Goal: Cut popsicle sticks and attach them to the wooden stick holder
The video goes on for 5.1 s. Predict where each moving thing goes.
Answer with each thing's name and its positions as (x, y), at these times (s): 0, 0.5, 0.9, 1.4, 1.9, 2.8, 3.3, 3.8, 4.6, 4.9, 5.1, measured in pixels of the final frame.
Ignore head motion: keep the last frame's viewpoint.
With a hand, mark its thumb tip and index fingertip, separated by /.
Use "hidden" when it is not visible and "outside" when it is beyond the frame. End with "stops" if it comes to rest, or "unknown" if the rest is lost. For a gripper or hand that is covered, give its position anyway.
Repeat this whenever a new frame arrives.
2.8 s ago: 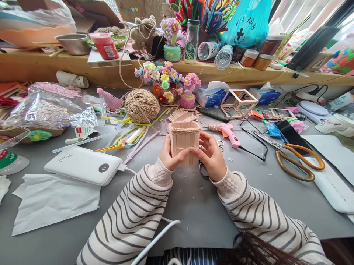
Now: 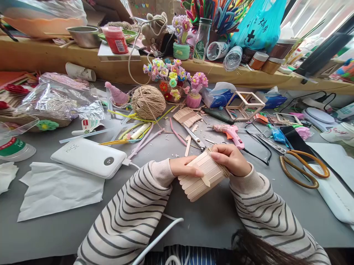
wooden popsicle-stick holder: (202, 175) (174, 130) (172, 123) (172, 124) (170, 126) (166, 120) stops
short popsicle stick piece: (204, 179) hidden hidden hidden hidden (168, 145) (169, 146) (168, 146) (189, 143) (196, 150) (196, 148)
left hand: (204, 175)/(213, 170) (178, 129)/(172, 121) (183, 133)/(163, 122) (183, 135)/(163, 124) (176, 142)/(158, 126) (162, 145)/(161, 142) (163, 143)/(164, 145) (162, 143)/(162, 145) (182, 146)/(182, 146) (195, 150)/(192, 151) (201, 149)/(196, 153)
right hand: (209, 155)/(217, 164) (223, 134)/(220, 134) (219, 135)/(216, 135) (214, 137)/(212, 137) (214, 137)/(213, 137) (213, 140)/(212, 138) (213, 140)/(212, 139) (214, 140)/(212, 139) (210, 144)/(208, 144) (202, 152)/(199, 153) (199, 153)/(196, 155)

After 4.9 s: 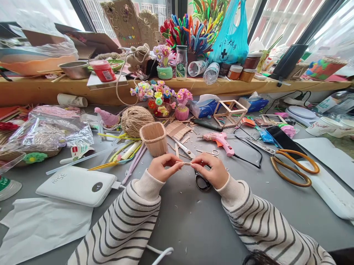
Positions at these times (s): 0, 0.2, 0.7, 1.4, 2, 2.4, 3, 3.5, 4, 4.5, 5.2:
large black-handled scissors: (190, 155) (190, 155) (197, 164) (197, 165) (201, 156) (201, 164) (200, 172) stops
short popsicle stick piece: (186, 163) (186, 162) (174, 151) (177, 145) (182, 147) (180, 143) (178, 144) (178, 142) (179, 144) (182, 146) (183, 148)
left hand: (185, 164)/(183, 165) (190, 163)/(187, 166) (173, 151)/(176, 155) (181, 146)/(178, 150) (183, 144)/(178, 149) (180, 142)/(177, 150) (179, 143)/(177, 153) (179, 139)/(180, 155) (180, 141)/(184, 152) (183, 144)/(182, 158) (184, 147)/(184, 159)
right hand: (192, 165)/(190, 166) (190, 166)/(188, 169) (203, 179)/(204, 172) (196, 170)/(197, 175) (201, 171)/(196, 165) (205, 174)/(201, 181) (208, 186)/(202, 192) (204, 187)/(202, 193) (205, 186)/(205, 191) (206, 191)/(198, 191) (205, 193)/(205, 193)

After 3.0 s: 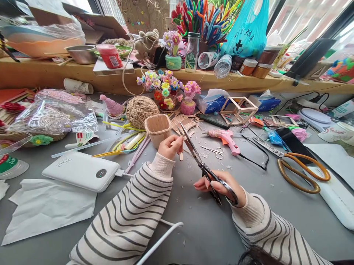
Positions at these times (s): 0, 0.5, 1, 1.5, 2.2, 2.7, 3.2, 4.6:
short popsicle stick piece: (183, 138) (183, 136) (184, 138) (186, 141) (188, 143) (188, 141) (188, 142) (189, 148)
left hand: (184, 137)/(181, 147) (185, 133)/(184, 149) (185, 135)/(188, 146) (188, 139)/(186, 153) (188, 141)/(188, 154) (188, 140)/(188, 152) (190, 141)/(184, 156) (191, 144)/(185, 158)
right hand: (211, 183)/(204, 189) (208, 183)/(204, 189) (208, 183)/(207, 187) (209, 187)/(200, 187) (207, 190)/(207, 190) (205, 189)/(205, 190) (210, 187)/(208, 190) (205, 187)/(205, 192)

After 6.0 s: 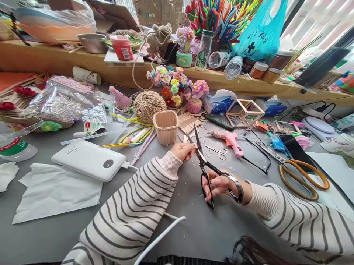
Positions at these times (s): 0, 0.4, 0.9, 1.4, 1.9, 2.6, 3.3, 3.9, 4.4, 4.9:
large black-handled scissors: (205, 163) (205, 162) (204, 163) (202, 161) (203, 160) (194, 165) stops
small silver scissors: (217, 152) (217, 152) (217, 152) (217, 152) (217, 152) (217, 152) (217, 152) (220, 151) (209, 150) (211, 149)
short popsicle stick piece: (194, 146) (195, 146) (194, 146) (193, 145) (193, 142) (198, 148) (194, 146) (194, 142) (193, 141) (192, 137)
left hand: (194, 143)/(190, 156) (195, 143)/(189, 155) (194, 143)/(189, 153) (194, 141)/(187, 153) (195, 140)/(193, 153) (201, 146)/(199, 159) (197, 144)/(196, 151) (195, 142)/(196, 145) (194, 140)/(195, 146) (192, 139)/(193, 144)
right hand: (211, 182)/(205, 185) (212, 174)/(205, 183) (208, 179)/(206, 183) (203, 178)/(203, 181) (200, 170)/(207, 175) (200, 144)/(199, 147) (214, 140)/(214, 139) (223, 158)/(223, 158) (205, 155)/(209, 159) (217, 146)/(207, 163)

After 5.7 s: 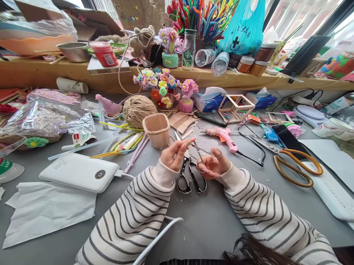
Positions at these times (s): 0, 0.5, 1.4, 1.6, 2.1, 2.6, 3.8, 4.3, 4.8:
small silver scissors: (200, 151) (197, 156) (197, 159) (198, 153) (210, 143) (209, 142) (210, 143) (209, 143) (201, 157)
short popsicle stick piece: (191, 141) (185, 153) (187, 149) (190, 153) (198, 151) (198, 151) (198, 152) (196, 149) (191, 148)
left hand: (187, 146)/(193, 142) (183, 143)/(183, 155) (188, 148)/(183, 159) (188, 146)/(190, 155) (196, 153)/(199, 158) (196, 154)/(200, 158) (196, 152)/(199, 154) (195, 149)/(196, 151) (190, 144)/(190, 150)
right hand: (207, 144)/(206, 171) (194, 163)/(199, 169) (198, 169)/(202, 174) (195, 162)/(201, 167) (201, 149)/(200, 151) (200, 150)/(200, 153) (202, 150)/(200, 152) (202, 150)/(203, 154) (199, 163)/(201, 175)

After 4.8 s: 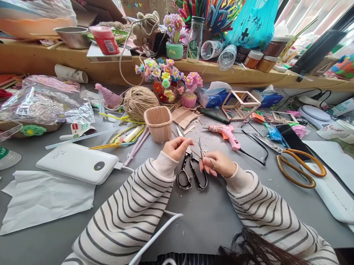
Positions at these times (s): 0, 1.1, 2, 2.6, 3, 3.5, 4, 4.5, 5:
left hand: (193, 140)/(192, 146) (192, 138)/(191, 149) (194, 143)/(191, 153) (194, 144)/(191, 154) (194, 144)/(190, 154) (191, 138)/(192, 150) (191, 137)/(192, 151) (195, 139)/(189, 157) (194, 140)/(189, 157)
right hand: (201, 159)/(202, 172) (192, 163)/(202, 173) stops

